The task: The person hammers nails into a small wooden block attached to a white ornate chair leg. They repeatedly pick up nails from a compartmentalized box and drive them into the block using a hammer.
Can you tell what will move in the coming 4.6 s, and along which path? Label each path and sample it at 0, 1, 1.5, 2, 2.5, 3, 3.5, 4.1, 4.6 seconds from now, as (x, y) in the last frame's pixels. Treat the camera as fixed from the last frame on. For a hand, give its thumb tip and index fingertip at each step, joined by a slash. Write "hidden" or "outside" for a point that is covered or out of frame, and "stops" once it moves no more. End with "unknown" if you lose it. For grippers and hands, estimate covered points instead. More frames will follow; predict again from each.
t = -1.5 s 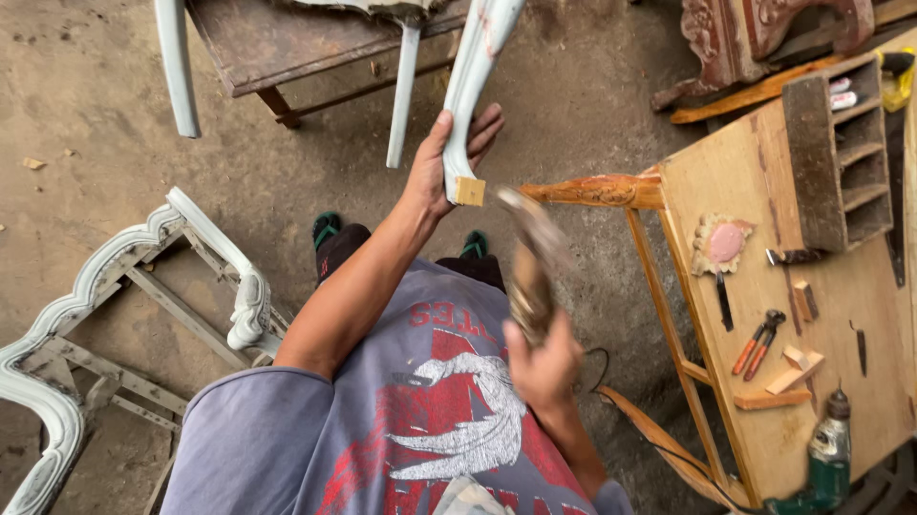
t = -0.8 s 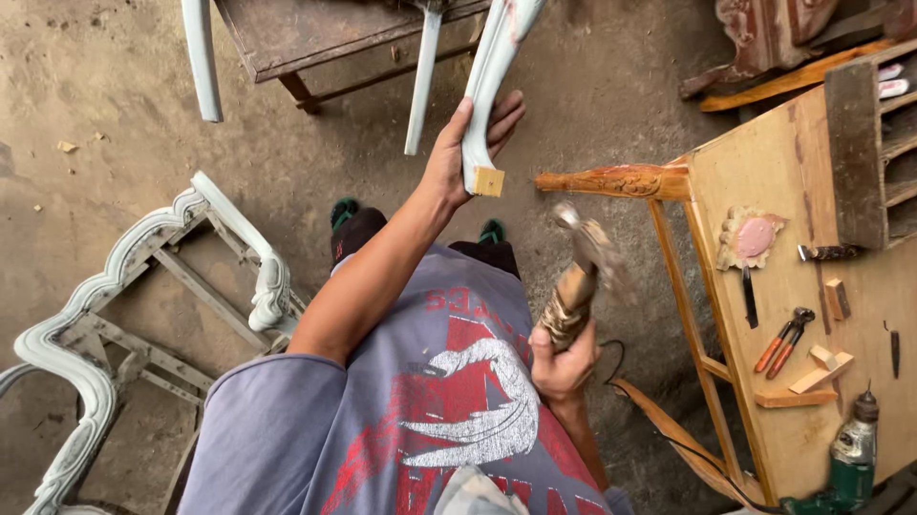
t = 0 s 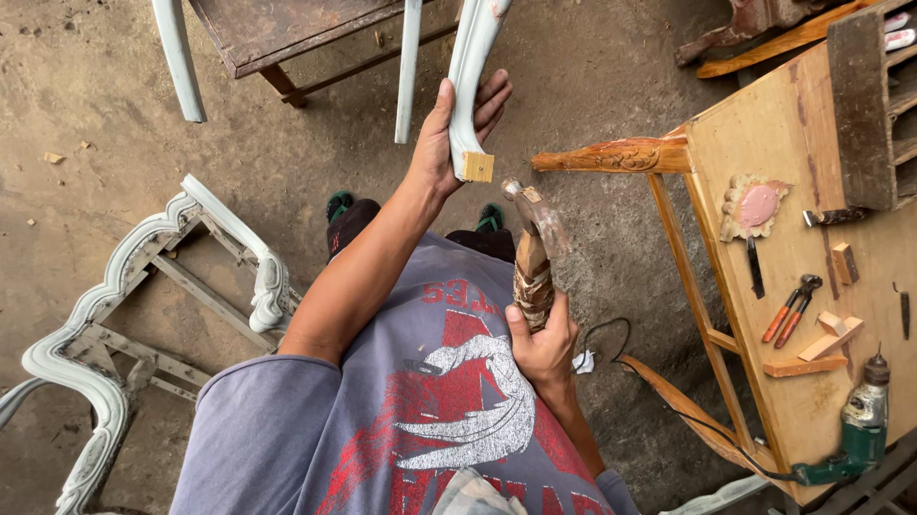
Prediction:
claw hammer with wrapped wooden handle: (533, 257) (601, 246) (589, 209) (568, 183) (558, 190) (548, 191) (582, 207) (592, 213) (596, 210)
left hand: (442, 84)/(482, 65) (397, 133)/(434, 132) (392, 160)/(403, 163) (496, 172)/(481, 146) (517, 171)/(488, 144) (512, 185)/(477, 160) (471, 189)/(446, 185) (438, 178)/(414, 173) (419, 172)/(417, 170)
right hand: (510, 307)/(540, 285) (574, 291)/(583, 289) (587, 239)/(599, 247) (566, 211)/(577, 220) (553, 209)/(563, 216) (546, 210)/(558, 213) (580, 233)/(584, 240) (590, 238)/(592, 245) (592, 243)/(595, 248)

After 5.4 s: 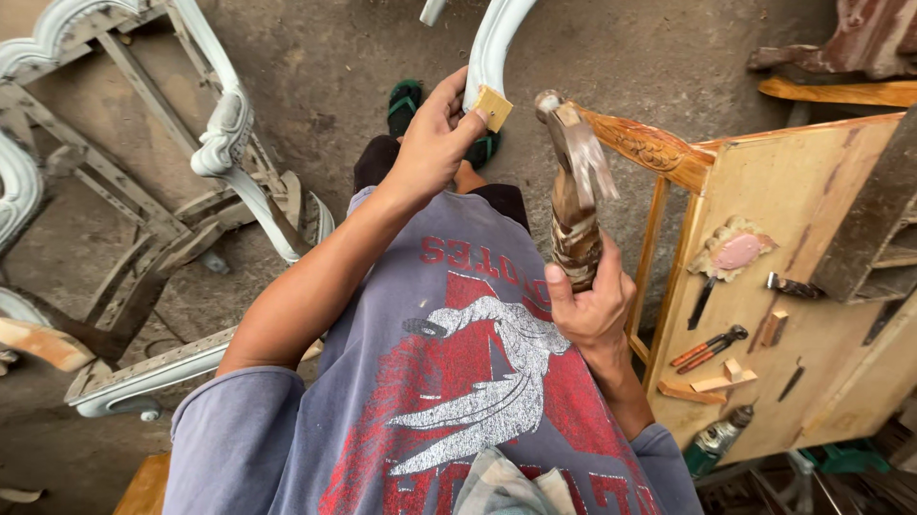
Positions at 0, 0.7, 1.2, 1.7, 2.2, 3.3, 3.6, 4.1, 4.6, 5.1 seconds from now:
claw hammer with wrapped wooden handle: (575, 197) (571, 196) (541, 195) (597, 201) (584, 220) (643, 212) (598, 224) (621, 200) (572, 219) (562, 200)
left hand: (485, 110)/(480, 65) (480, 107)/(486, 69) (483, 101)/(489, 64) (474, 92)/(492, 65) outside/(566, 14) (527, 3)/(579, 21) (514, 15)/(558, 27) (521, 21)/(562, 42) outside/(583, 19) outside/(581, 12)
right hand: (553, 263)/(593, 224) (544, 258)/(577, 228) (522, 254)/(556, 218) (557, 263)/(572, 254) (545, 283)/(566, 261) (598, 253)/(603, 254) (578, 250)/(571, 257) (585, 239)/(589, 241) (541, 266)/(582, 239) (538, 279)/(562, 266)

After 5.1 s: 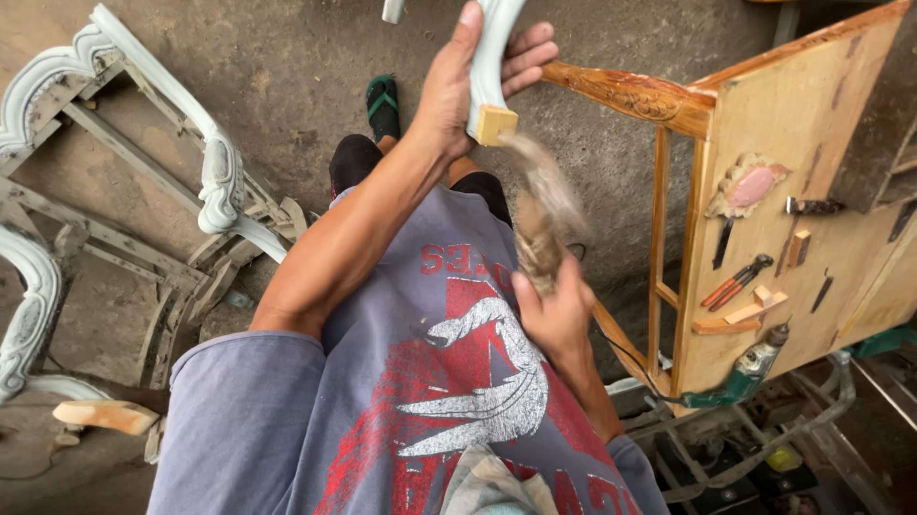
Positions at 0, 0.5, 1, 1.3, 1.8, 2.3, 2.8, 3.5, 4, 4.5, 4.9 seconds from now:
claw hammer with wrapped wooden handle: (537, 217) (601, 228) (546, 218) (562, 220) (630, 328) (598, 237) (628, 320) (576, 235) (545, 256) (544, 241) (553, 248)
left hand: (460, 23)/(517, 15) (467, 34)/(529, 31) (472, 27)/(529, 25) (471, 27)/(528, 27) (468, 28)/(521, 26) (469, 39)/(524, 41) (473, 34)/(527, 35) (451, 110)/(481, 95) (488, 186)/(475, 127) (498, 186)/(489, 136) (496, 163)/(488, 120)
right hand: (529, 301)/(550, 285) (562, 272)/(579, 261) (523, 276)/(554, 244) (531, 286)/(564, 252) (538, 311)/(580, 269) (548, 293)/(570, 267) (548, 309)/(575, 273) (551, 273)/(564, 272) (531, 279)/(544, 288) (528, 266)/(540, 278) (532, 264)/(542, 276)

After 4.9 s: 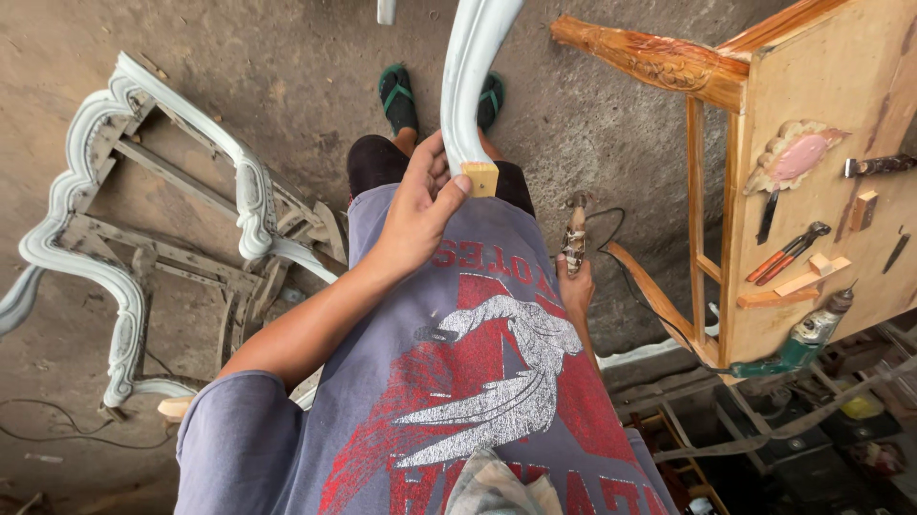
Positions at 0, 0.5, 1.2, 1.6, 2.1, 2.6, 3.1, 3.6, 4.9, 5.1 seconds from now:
claw hammer with wrapped wooden handle: (576, 233) (573, 246) (701, 283) (825, 277) (916, 217) outside stops
small metal nail: hidden hidden hidden hidden hidden hidden hidden hidden (761, 225) (742, 228)
left hand: (465, 180)/(456, 127) (450, 155)/(441, 111) (323, 167)/(315, 168) (405, 113)/(394, 114) (506, 122)/(499, 114) (536, 126)/(520, 119) (620, 130)/(605, 116) (830, 259)/(841, 242) (760, 237)/(752, 223) (744, 240)/(734, 227)
right hand: (556, 250)/(571, 261) (554, 254)/(570, 258) (651, 287)/(666, 292) (764, 281)/(790, 287) (855, 224)/(892, 231) (855, 249)/(860, 246) (832, 243)/(836, 244) (838, 246)/(840, 241) (885, 208)/(895, 215) (885, 210)/(900, 221)

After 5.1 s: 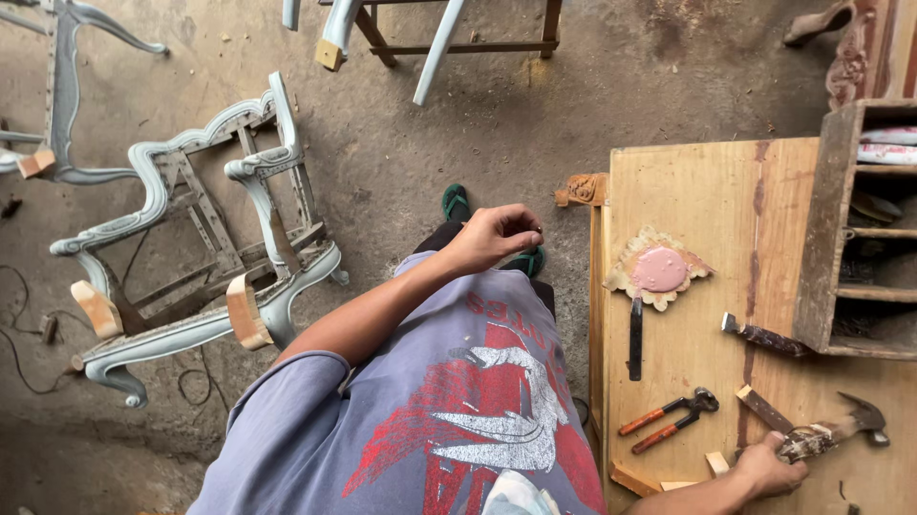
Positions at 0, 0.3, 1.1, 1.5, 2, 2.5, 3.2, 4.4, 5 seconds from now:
claw hammer with wrapped wooden handle: (831, 432) (835, 436) (686, 241) (510, 84) (437, 62) (372, 60) (362, 60) (362, 66) (383, 58)
small metal nail: (540, 230) (530, 224) (316, 36) hidden hidden hidden hidden hidden (381, 46)
left hand: (538, 238)/(537, 232) (527, 232)/(526, 227) (310, 41)/(310, 29) (349, 26)/(354, 14) (365, 28)/(376, 17) (364, 27)/(373, 18) (365, 27)/(372, 21) (365, 27)/(371, 21) outside
right hand: (783, 423)/(808, 454) (797, 428)/(812, 456) (635, 287)/(663, 266) (476, 167)/(503, 174) (409, 131)/(438, 146) (349, 125)/(388, 146) (345, 126)/(385, 142) (345, 131)/(388, 146) (353, 123)/(397, 143)

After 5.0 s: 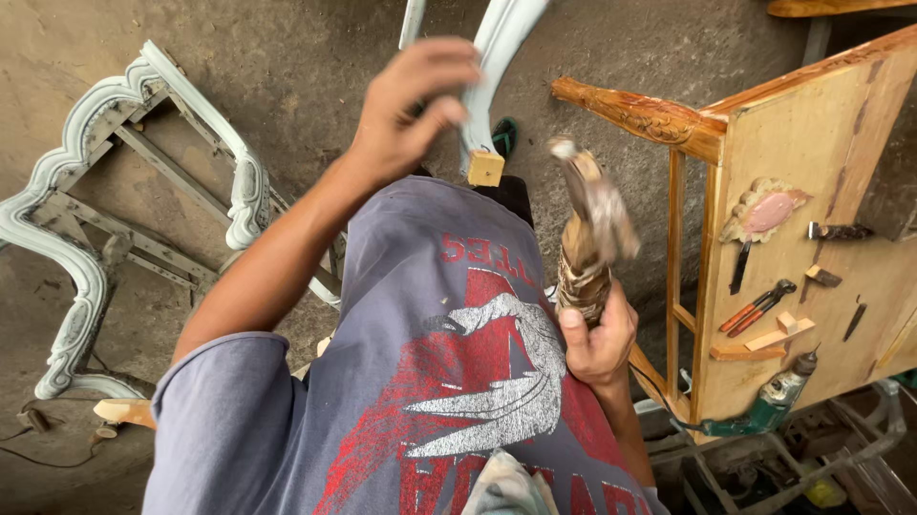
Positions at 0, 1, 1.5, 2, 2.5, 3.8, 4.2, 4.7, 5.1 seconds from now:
claw hammer with wrapped wooden handle: (585, 240) (588, 250) (550, 245) (539, 235) (618, 225) (614, 233) (579, 241) (650, 227) (697, 220)
left hand: (462, 101)/(469, 71) (459, 47)/(518, 42) (462, 45)/(517, 42) (465, 43)/(523, 40) (460, 48)/(519, 45) (466, 49)/(523, 52) (467, 48)/(525, 49) (470, 52)/(523, 53) (482, 164)/(483, 135)
right hand: (565, 310)/(576, 282) (551, 314)/(576, 275) (550, 298)/(576, 261) (543, 303)/(570, 270) (602, 303)/(602, 272) (599, 309)/(614, 275) (572, 306)/(593, 275) (627, 304)/(623, 272) (670, 287)/(646, 258)

